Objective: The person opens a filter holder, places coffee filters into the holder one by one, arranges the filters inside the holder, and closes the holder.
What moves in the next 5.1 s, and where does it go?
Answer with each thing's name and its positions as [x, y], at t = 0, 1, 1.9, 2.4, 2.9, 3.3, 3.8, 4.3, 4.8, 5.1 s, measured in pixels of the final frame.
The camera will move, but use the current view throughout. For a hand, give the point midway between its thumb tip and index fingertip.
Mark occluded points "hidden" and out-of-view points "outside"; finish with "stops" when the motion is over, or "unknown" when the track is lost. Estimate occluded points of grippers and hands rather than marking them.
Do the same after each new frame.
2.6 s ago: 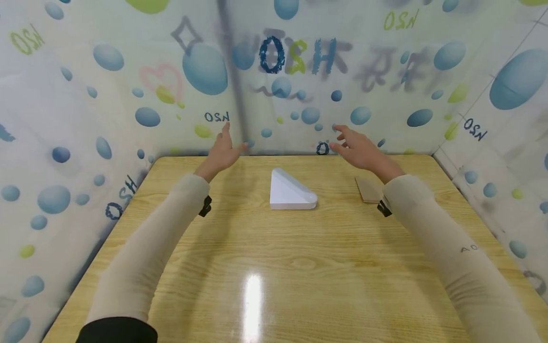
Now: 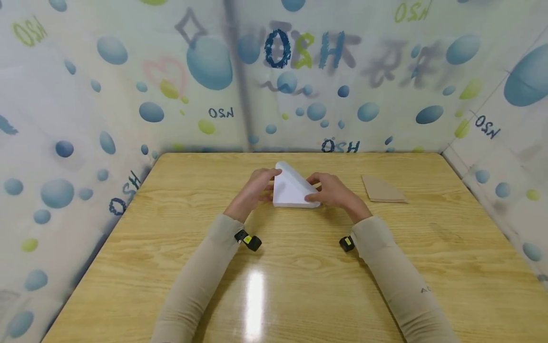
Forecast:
left hand: [274, 171] [276, 177] [276, 181] [280, 188] [278, 196] stops
right hand: [301, 190] [299, 191] [299, 191] [299, 194] [299, 196] [295, 194] [293, 190] [289, 188] stops

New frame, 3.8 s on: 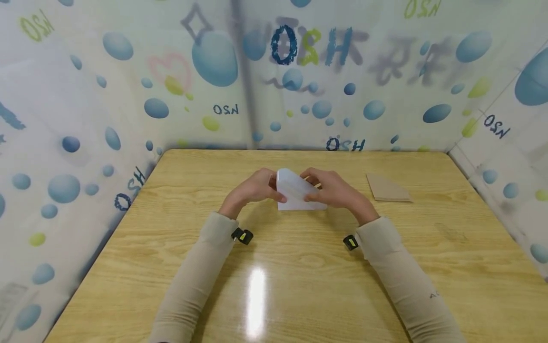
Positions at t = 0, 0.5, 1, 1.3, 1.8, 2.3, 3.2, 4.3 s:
right hand: [297, 188] [294, 186] [293, 187] [293, 187] [294, 187] [298, 183] [308, 179] [322, 170]

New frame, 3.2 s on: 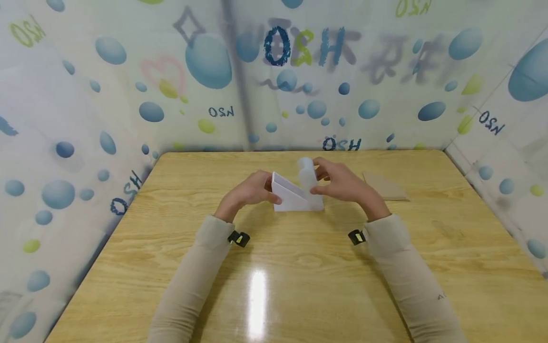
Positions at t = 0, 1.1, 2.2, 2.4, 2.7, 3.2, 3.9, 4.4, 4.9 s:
right hand: [304, 180] [317, 170] [330, 171] [331, 172] [336, 172] [341, 175] [346, 177] [348, 178] [362, 173]

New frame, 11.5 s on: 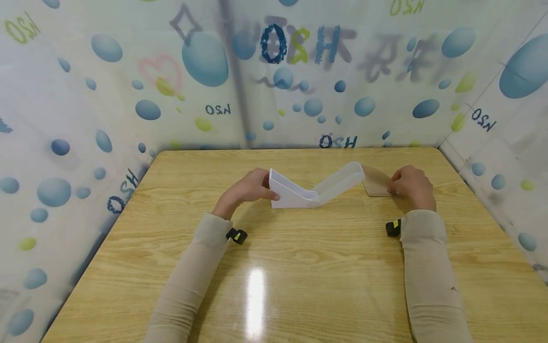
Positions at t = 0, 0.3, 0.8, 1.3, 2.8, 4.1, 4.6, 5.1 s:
brown paper coffee filter: [378, 181] [379, 179] [380, 176] [381, 173] [387, 148] [375, 133] [371, 131] [368, 131]
right hand: [387, 186] [387, 185] [394, 178] [395, 172] [402, 146] [391, 132] [386, 132] [383, 132]

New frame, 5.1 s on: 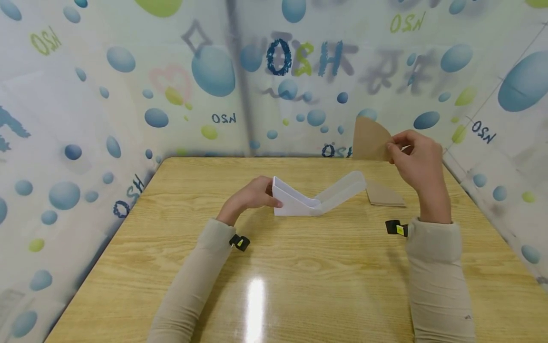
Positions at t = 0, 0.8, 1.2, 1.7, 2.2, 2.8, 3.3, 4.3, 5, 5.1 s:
brown paper coffee filter: [370, 141] [355, 143] [343, 149] [335, 154] [328, 158] [320, 162] [310, 168] [300, 176] [296, 180] [296, 181]
right hand: [384, 143] [367, 147] [355, 153] [347, 156] [340, 160] [332, 162] [323, 168] [312, 176] [307, 181] [306, 182]

